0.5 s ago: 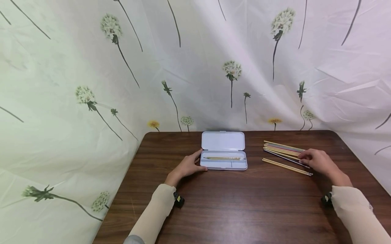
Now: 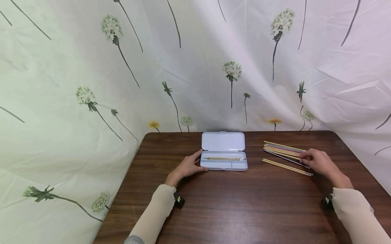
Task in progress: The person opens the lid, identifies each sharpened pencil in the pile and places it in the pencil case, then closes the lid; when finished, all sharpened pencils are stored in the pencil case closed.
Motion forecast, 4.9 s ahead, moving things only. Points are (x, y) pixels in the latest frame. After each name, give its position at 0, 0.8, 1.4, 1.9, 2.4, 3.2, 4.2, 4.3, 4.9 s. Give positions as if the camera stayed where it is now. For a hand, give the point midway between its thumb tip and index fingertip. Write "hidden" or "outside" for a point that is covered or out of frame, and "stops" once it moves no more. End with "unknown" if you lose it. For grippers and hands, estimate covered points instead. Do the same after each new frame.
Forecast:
yellow sharpened pencil: (283, 153) (276, 147) (256, 143) (239, 143) (227, 147) (224, 155) stops
right hand: (291, 160) (283, 151) (261, 144) (245, 143) (233, 146) (228, 153) (229, 156) (229, 155) (234, 150)

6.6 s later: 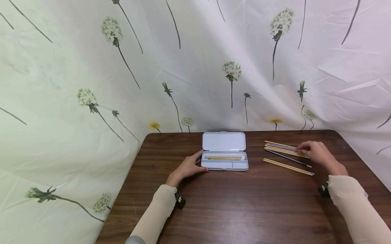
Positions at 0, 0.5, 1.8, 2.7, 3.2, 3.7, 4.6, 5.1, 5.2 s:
yellow sharpened pencil: (285, 150) (285, 150) (286, 150) (272, 142) (254, 140) (236, 142) (225, 151) (224, 155) (224, 155)
right hand: (290, 150) (292, 153) (293, 154) (278, 146) (258, 142) (242, 143) (229, 150) (228, 154) (228, 154)

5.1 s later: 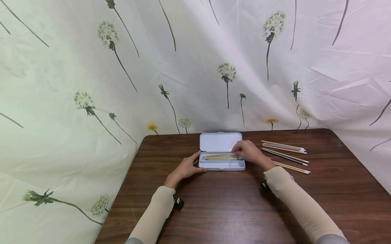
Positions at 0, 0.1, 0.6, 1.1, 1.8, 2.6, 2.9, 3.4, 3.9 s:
right hand: (225, 154) (225, 155) (226, 154) (227, 155) (234, 147) (272, 138) (284, 141) (286, 147) (285, 149)

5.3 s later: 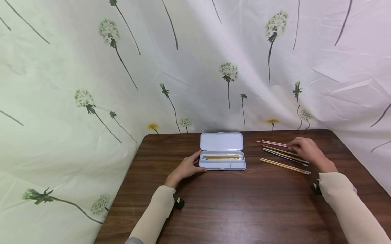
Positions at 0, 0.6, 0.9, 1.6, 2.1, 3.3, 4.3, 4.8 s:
red pencil: (277, 144) (264, 140) (255, 139) (230, 141) (222, 147) (222, 154) stops
right hand: (281, 147) (268, 143) (259, 141) (236, 141) (226, 146) (224, 153) (243, 142) (269, 139)

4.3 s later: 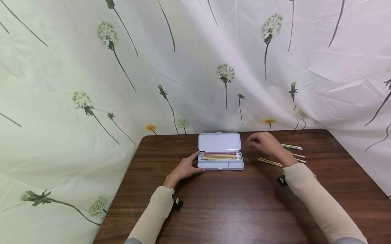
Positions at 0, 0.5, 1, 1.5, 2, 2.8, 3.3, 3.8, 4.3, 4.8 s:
teal pencil: (284, 146) (284, 146) (284, 146) (284, 146) (280, 146) (279, 143) (268, 140) (253, 138) (236, 140) (224, 145)
right hand: (241, 143) (266, 139) (284, 144) (286, 149) (286, 150) (282, 147) (272, 142) (256, 140) (242, 141) (230, 144)

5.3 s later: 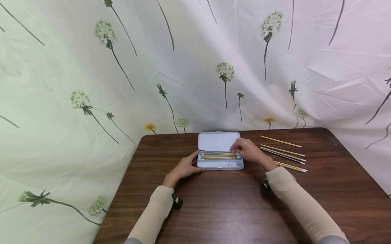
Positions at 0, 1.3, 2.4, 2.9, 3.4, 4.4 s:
light blue pencil case: (220, 151) (220, 151) (220, 151) (220, 154) (220, 158) (221, 159)
right hand: (224, 151) (226, 150) (221, 134) (216, 139) (208, 159) unknown

